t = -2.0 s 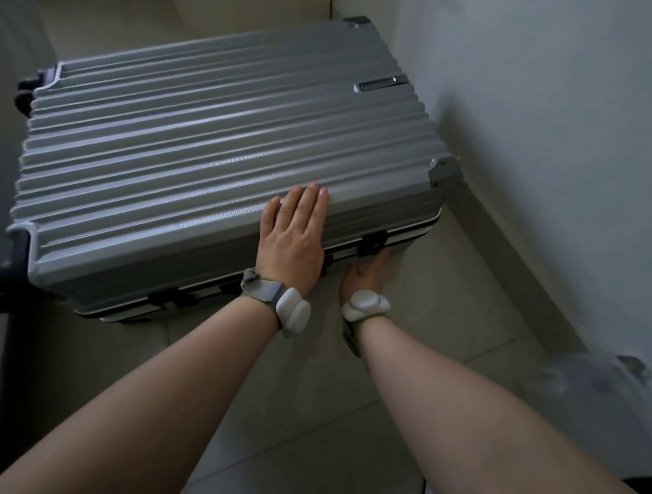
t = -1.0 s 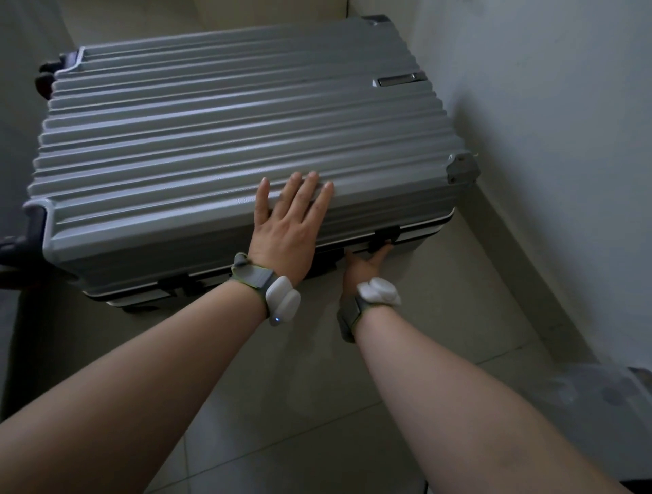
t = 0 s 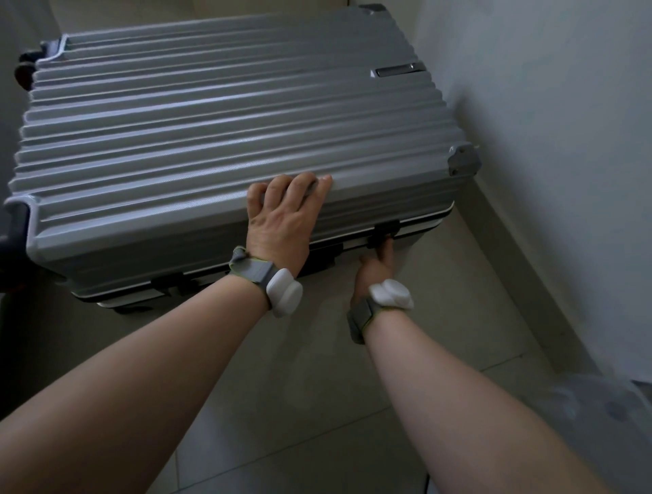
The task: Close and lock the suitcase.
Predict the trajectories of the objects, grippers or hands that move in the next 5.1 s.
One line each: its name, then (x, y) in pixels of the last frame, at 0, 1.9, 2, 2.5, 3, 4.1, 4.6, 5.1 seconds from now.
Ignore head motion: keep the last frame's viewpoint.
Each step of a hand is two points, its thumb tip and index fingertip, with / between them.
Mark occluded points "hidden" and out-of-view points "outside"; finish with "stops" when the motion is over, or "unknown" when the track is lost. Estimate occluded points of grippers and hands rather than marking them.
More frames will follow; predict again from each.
left hand: (296, 220)/(321, 173) (257, 216)/(268, 169) (220, 226)/(218, 173) (108, 256)/(92, 205) (105, 256)/(89, 208) (291, 271)/(293, 282) (295, 256)/(297, 259) (289, 254)/(293, 260)
right hand: (364, 260)/(387, 239) (331, 247)/(355, 237) (296, 263)/(325, 250) (167, 304)/(166, 300) (164, 293)/(149, 296) (320, 258)/(324, 259) (361, 246)/(363, 242) (333, 247)/(321, 252)

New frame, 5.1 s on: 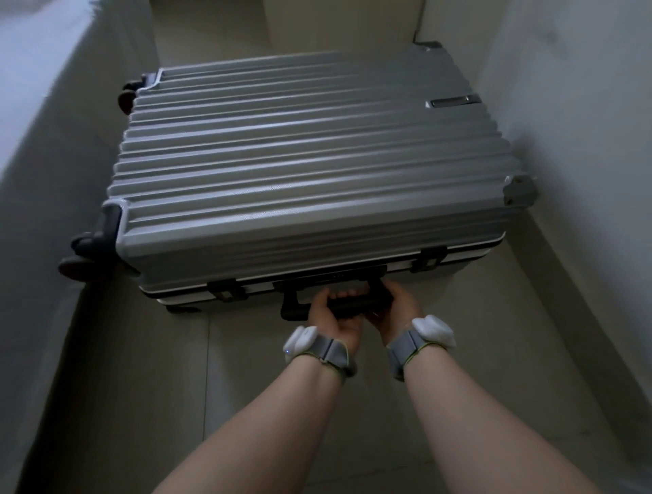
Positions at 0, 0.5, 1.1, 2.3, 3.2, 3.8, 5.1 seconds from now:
silver ribbed hard-shell suitcase: (314, 178) (300, 118) outside outside (357, 12) outside outside
left hand: (334, 287)/(338, 295) (295, 223)/(299, 225) (301, 32)/(317, 0) outside (546, 18)/outside outside outside
right hand: (378, 285)/(366, 288) (352, 236)/(343, 243) (375, 73)/(359, 101) outside (522, 97)/(512, 108) outside outside

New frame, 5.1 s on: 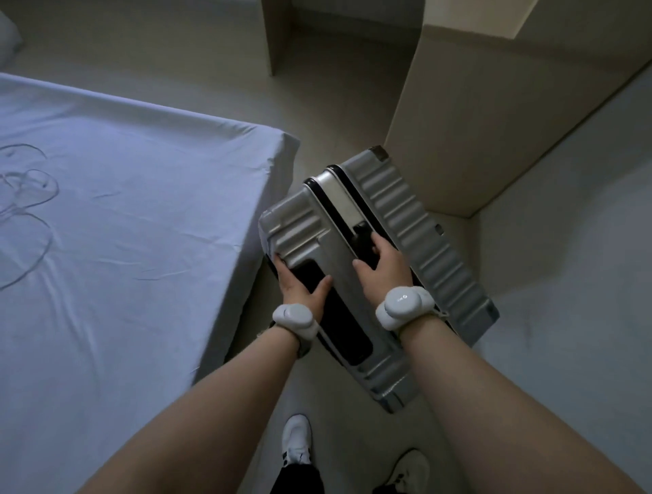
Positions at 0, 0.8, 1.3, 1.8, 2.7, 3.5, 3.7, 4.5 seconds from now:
silver ribbed hard-shell suitcase: (375, 275) (382, 275) (376, 248) (357, 167) (334, 75) (321, 0) outside outside
left hand: (331, 275)/(275, 251) (356, 301)/(317, 273) (356, 273)/(330, 245) (341, 207)/(328, 179) (320, 102)/(309, 81) (304, 24)/(305, 9) (298, 9)/outside outside
right hand: (354, 258)/(373, 231) (392, 272)/(387, 248) (413, 289)/(426, 253) (372, 202)/(392, 180) (348, 93)/(364, 78) (336, 19)/(353, 6) (327, 6)/outside outside

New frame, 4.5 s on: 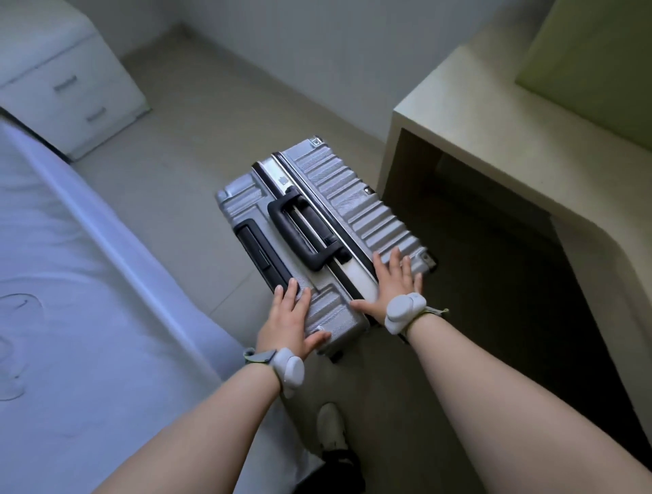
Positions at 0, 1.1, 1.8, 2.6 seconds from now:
silver ribbed hard-shell suitcase: (324, 242) (233, 69) (212, 14) outside
left hand: (329, 327)/(306, 281) (250, 120)/(238, 104) (200, 56)/(200, 33) (189, 15)/outside
right hand: (350, 300)/(377, 248) (258, 124)/(262, 97) (245, 64)/(238, 38) (234, 23)/(229, 0)

